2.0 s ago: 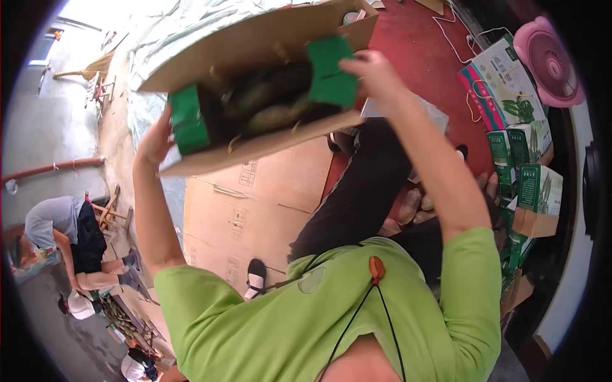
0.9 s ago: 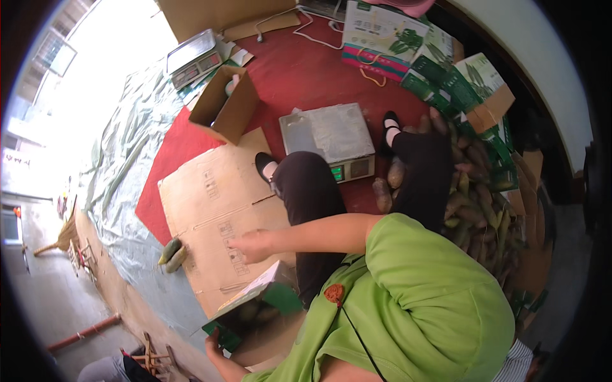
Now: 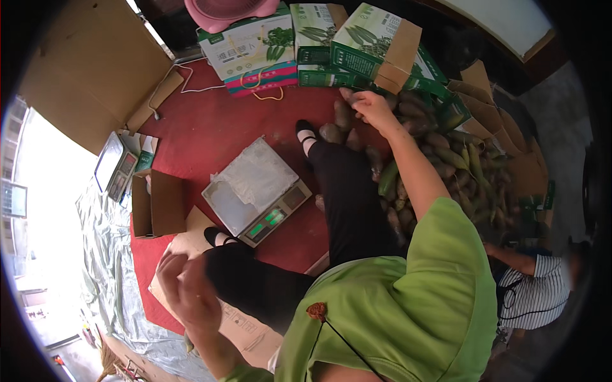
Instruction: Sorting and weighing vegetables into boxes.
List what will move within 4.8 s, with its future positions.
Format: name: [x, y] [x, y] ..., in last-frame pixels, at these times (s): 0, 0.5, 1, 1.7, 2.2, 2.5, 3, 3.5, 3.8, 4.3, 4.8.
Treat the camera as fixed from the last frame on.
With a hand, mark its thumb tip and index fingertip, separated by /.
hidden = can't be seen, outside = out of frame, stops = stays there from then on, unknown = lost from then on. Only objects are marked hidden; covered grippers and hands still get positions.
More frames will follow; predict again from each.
open printed carton with yellow cord handles: [378, 45] [378, 45] [381, 50] [363, 53] [269, 80] [215, 155] [232, 174] [235, 175] [240, 171] [237, 181] [232, 183]
left hand: [199, 270]/[197, 255] [349, 217]/[361, 204] [370, 189]/[377, 177] [259, 182]/[271, 171] [216, 200]/[218, 186] [218, 197]/[215, 183] [208, 193]/[192, 181] [202, 162]/[194, 151] [236, 211]/[225, 186] [236, 214]/[235, 207] [234, 219]/[235, 212]
right hand: [355, 105]/[353, 97] [412, 76]/[413, 77] [412, 60]/[412, 67] [388, 48]/[387, 47] [298, 97]/[291, 92] [268, 167]/[260, 164] [289, 171]/[281, 171] [287, 171]/[279, 174] [279, 158]/[264, 147] [372, 173]/[369, 166] [379, 220]/[376, 213]

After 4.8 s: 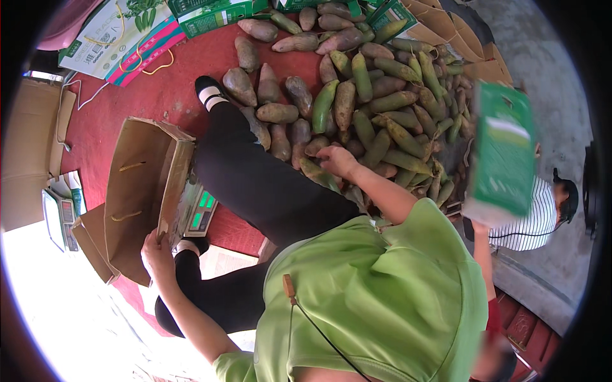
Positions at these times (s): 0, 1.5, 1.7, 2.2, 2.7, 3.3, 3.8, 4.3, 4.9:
long green radish: [376, 150] [366, 144] [341, 133] [148, 148] [161, 195] [164, 166] stops
olive green radish: hidden hidden hidden hidden hidden [399, 147] [399, 147] [383, 119] [291, 134]
right hand: [323, 165]/[318, 157] [373, 163]/[366, 164] [356, 154]/[343, 144] [194, 137]/[158, 115] [154, 176]/[146, 173] [354, 83]/[354, 69] [388, 139]/[386, 132] [389, 138]/[387, 133] [375, 94]/[382, 75]

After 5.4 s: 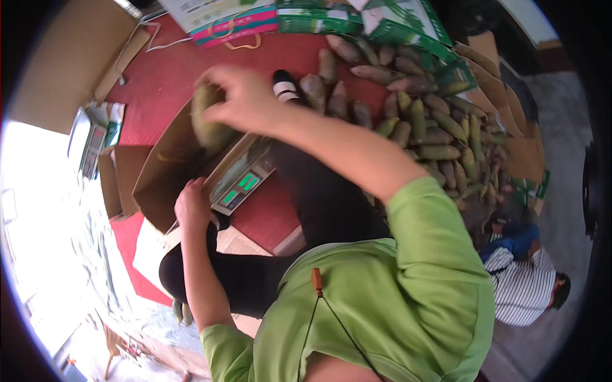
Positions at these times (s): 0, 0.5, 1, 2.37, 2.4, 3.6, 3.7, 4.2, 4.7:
open printed carton with yellow cord handles: [196, 158] [192, 153] [202, 150] [206, 146] [205, 146] [199, 150] stops
long light green radish: [418, 119] [418, 119] [418, 119] [339, 68] [328, 67] hidden hidden hidden hidden
right hand: [206, 114]/[204, 82] [223, 120]/[221, 103] [397, 137]/[404, 133] [389, 91]/[376, 75] [380, 84]/[364, 66] [392, 181]/[393, 178] [389, 191]/[389, 188] [410, 201]/[410, 200] [426, 187]/[425, 194]

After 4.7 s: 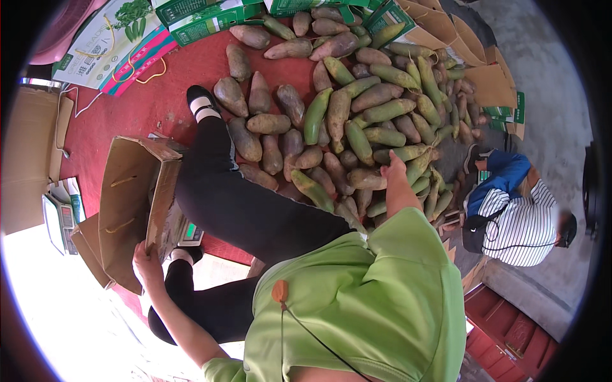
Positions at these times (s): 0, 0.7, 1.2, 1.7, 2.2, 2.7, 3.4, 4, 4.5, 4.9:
long tapered green radish: [403, 154] [371, 142] [146, 128] [117, 247] hidden hidden hidden hidden hidden hidden
thick dark green radish: [359, 141] [359, 141] [359, 141] [359, 141] [359, 141] [359, 141] [354, 138] [343, 129] [131, 164] [131, 247]
right hand: [389, 149]/[391, 156] [361, 145]/[363, 145] [232, 113]/[212, 75] [125, 208]/[120, 202] [256, 120]/[250, 107] [368, 167]/[370, 163] [357, 155]/[367, 134] [343, 149]/[351, 127] [153, 163]/[118, 143] [119, 243]/[112, 239]

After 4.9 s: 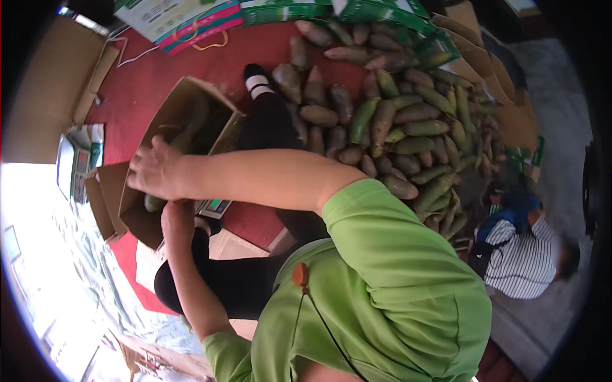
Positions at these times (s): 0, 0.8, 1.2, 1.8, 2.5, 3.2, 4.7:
open printed carton with yellow cord handles: [178, 153] [177, 161] [175, 161] [178, 160] [172, 186] [178, 157] [178, 157]
thick dark green radish: [158, 196] [176, 175] stops
yellowish green radish: [348, 182] [348, 182] [343, 179] [353, 165] [145, 152] [197, 139] [197, 139]
right hand: [151, 184]/[144, 178] [390, 165]/[391, 159] [343, 198]/[352, 176] [363, 185]/[368, 164] [181, 141]/[155, 121] [386, 137]/[389, 129] [409, 147]/[418, 131]

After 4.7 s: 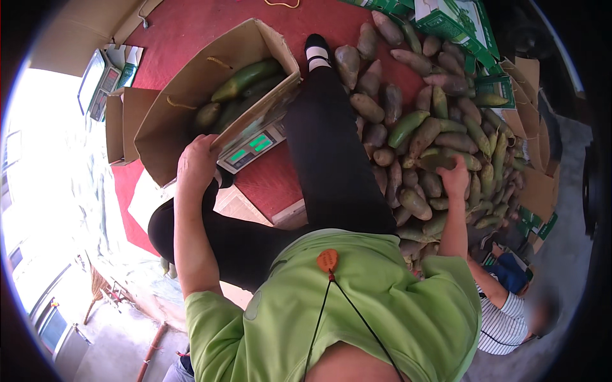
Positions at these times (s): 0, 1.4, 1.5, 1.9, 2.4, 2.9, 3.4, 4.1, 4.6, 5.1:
short green radish with thin root: [435, 162] [253, 75] stops
long pale green radish: [456, 142] [456, 142] [456, 142] [456, 142] [456, 142] [456, 142] [456, 142] [458, 162] [438, 177] [419, 93]
left hand: [218, 149]/[218, 139] [207, 151]/[209, 134] [208, 151]/[209, 134] [205, 153]/[207, 135] [209, 152]/[208, 135] [209, 153]/[205, 139] [206, 152]/[203, 138] [207, 152]/[204, 140] [213, 152]/[214, 136] [215, 153]/[213, 139]
right hand: [440, 170]/[454, 159] [426, 175]/[430, 170] [421, 179]/[423, 176] [422, 161]/[422, 161] [430, 153]/[422, 160] [434, 150]/[425, 156] [435, 167]/[430, 173] [452, 157]/[446, 165] [433, 183]/[427, 182] [430, 126]/[427, 110]

